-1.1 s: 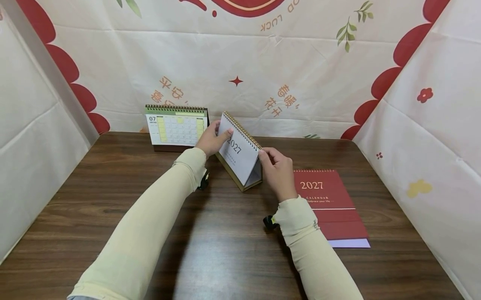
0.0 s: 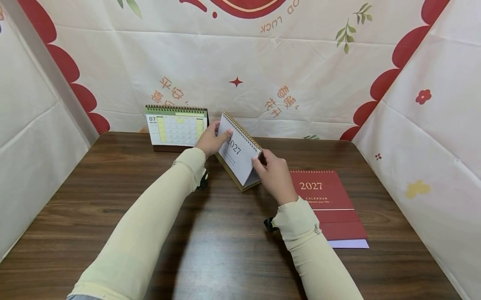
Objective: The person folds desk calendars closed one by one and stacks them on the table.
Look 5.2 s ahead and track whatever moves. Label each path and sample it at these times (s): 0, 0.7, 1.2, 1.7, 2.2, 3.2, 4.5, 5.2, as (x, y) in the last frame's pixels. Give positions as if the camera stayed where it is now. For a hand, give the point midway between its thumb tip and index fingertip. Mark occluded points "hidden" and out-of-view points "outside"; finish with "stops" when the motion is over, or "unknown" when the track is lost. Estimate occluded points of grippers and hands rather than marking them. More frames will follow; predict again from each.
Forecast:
white 2027 desk calendar: (240, 152) (239, 145) (233, 153) (230, 166) (228, 171) (229, 170) (230, 165) (232, 167)
left hand: (235, 126) (229, 121) (207, 137) (200, 153) (199, 159) (202, 160) (200, 157) (202, 155)
right hand: (262, 156) (266, 150) (267, 145) (267, 152) (270, 161) (271, 159) (277, 160) (277, 159)

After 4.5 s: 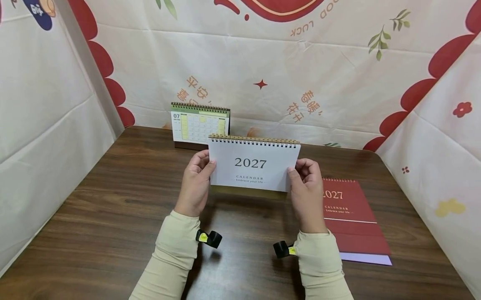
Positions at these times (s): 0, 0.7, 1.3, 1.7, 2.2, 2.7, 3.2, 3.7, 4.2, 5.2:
white 2027 desk calendar: (252, 167) (254, 169) (256, 163) (251, 163) (253, 170) (253, 184) (250, 196) stops
left hand: (223, 157) (225, 155) (231, 159) (227, 157) (231, 163) (232, 176) (232, 181) (234, 177) (233, 176) (237, 177)
right hand: (301, 165) (301, 163) (304, 161) (298, 166) (298, 172) (295, 181) (289, 192) (288, 193) (287, 193) (286, 188)

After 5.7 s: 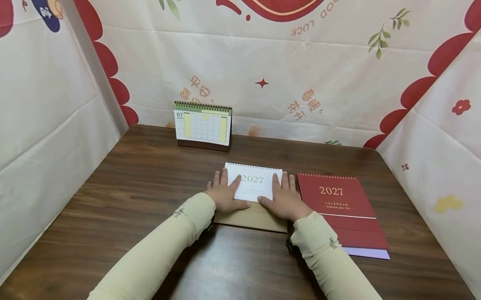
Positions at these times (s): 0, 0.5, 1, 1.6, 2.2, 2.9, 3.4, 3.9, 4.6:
white 2027 desk calendar: (253, 196) (252, 197) (252, 197) hidden hidden (253, 197) (253, 198) (254, 191) (302, 191)

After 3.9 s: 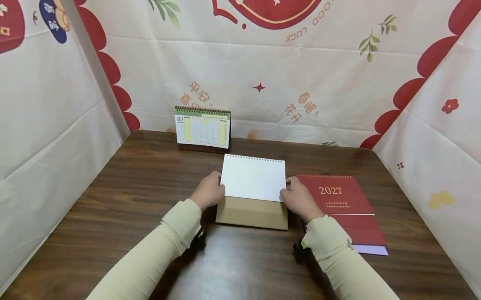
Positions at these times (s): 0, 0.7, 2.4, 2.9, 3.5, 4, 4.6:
white 2027 desk calendar: (253, 191) (300, 189) (334, 203) stops
left hand: (229, 181) (273, 179) (320, 214) (317, 206) (252, 166) (195, 144) (181, 135)
right hand: (292, 186) (336, 182) unknown

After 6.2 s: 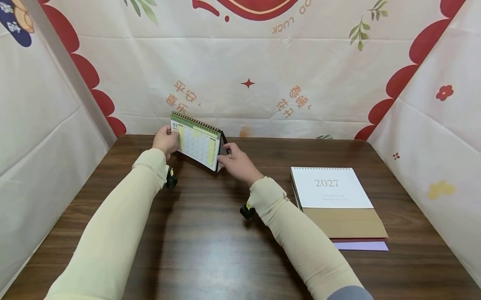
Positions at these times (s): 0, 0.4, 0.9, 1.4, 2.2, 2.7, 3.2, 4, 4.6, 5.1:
right hand: (228, 151) (229, 149) (230, 151) (228, 149) (230, 141) (230, 139) (228, 141) (225, 145) (220, 138) (218, 140)

